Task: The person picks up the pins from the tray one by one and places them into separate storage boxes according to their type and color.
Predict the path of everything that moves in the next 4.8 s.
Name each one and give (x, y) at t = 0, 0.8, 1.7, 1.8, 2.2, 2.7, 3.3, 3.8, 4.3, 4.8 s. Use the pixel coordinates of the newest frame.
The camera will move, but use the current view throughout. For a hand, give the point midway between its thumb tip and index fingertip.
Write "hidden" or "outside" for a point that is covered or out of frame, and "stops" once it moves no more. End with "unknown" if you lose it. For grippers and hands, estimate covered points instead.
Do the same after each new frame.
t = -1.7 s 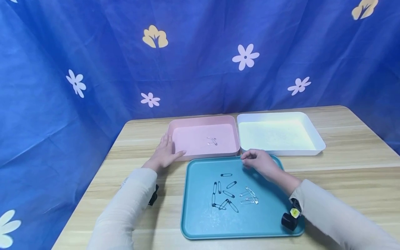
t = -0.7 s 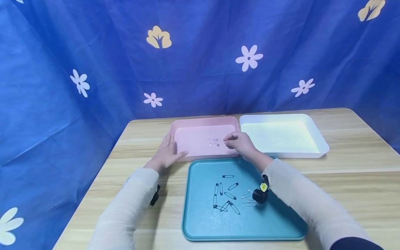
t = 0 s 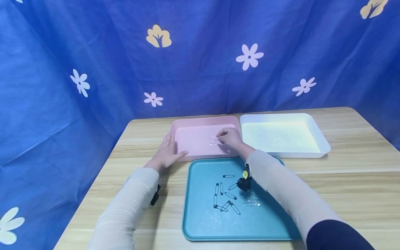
silver safety pin: (214, 138) (209, 141) stops
right hand: (207, 138) (203, 141) (204, 139) (205, 138) (209, 139) (217, 143) (223, 148) (232, 161) (238, 176) (244, 187)

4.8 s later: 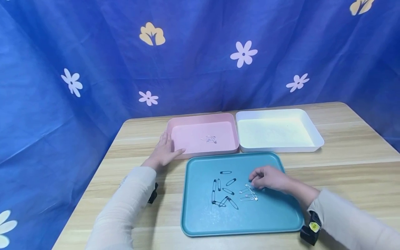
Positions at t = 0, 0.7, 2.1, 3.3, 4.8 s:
silver safety pin: (250, 188) (250, 188) (250, 187) (233, 151) (209, 141)
right hand: (241, 184) (243, 190) (247, 188) (227, 156) (201, 142)

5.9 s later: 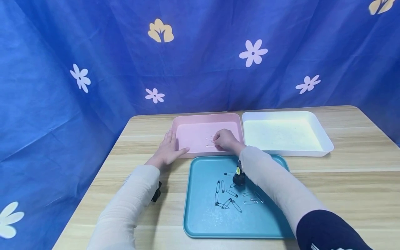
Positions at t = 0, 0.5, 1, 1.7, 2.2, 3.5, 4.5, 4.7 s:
right hand: (205, 143) (209, 140) (216, 141) (229, 156) (239, 169) (250, 196) (252, 191) (252, 189)

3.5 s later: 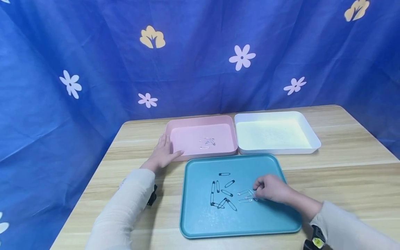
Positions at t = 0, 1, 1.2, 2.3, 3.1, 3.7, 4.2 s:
silver safety pin: (254, 196) (258, 193) (257, 192) (250, 178) (233, 144) (218, 132) (214, 132)
right hand: (243, 194) (245, 190) (246, 188) (238, 174) (222, 145) (213, 131) (207, 131)

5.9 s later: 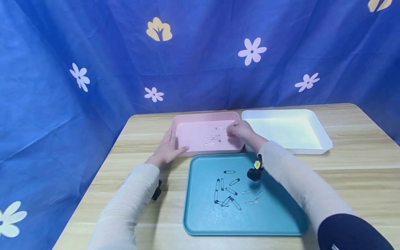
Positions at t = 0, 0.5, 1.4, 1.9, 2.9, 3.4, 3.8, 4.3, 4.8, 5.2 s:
silver safety pin: (259, 195) (259, 195) (259, 195) (259, 195) (259, 195) (259, 200) (258, 191) (248, 167) (239, 145) (231, 137)
right hand: (217, 130) (226, 136) (241, 162) (245, 177) (251, 197) (256, 197) (253, 190) (242, 169) (232, 147) (225, 139)

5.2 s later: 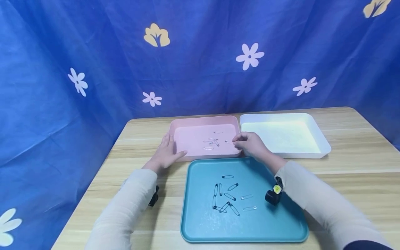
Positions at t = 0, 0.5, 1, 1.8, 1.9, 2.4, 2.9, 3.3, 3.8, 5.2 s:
silver safety pin: (229, 142) (223, 135) (218, 135) (215, 136) stops
right hand: (223, 143) (217, 137) (212, 135) (209, 135) (209, 135) (209, 135) (216, 142) (223, 152) (233, 167) (240, 200)

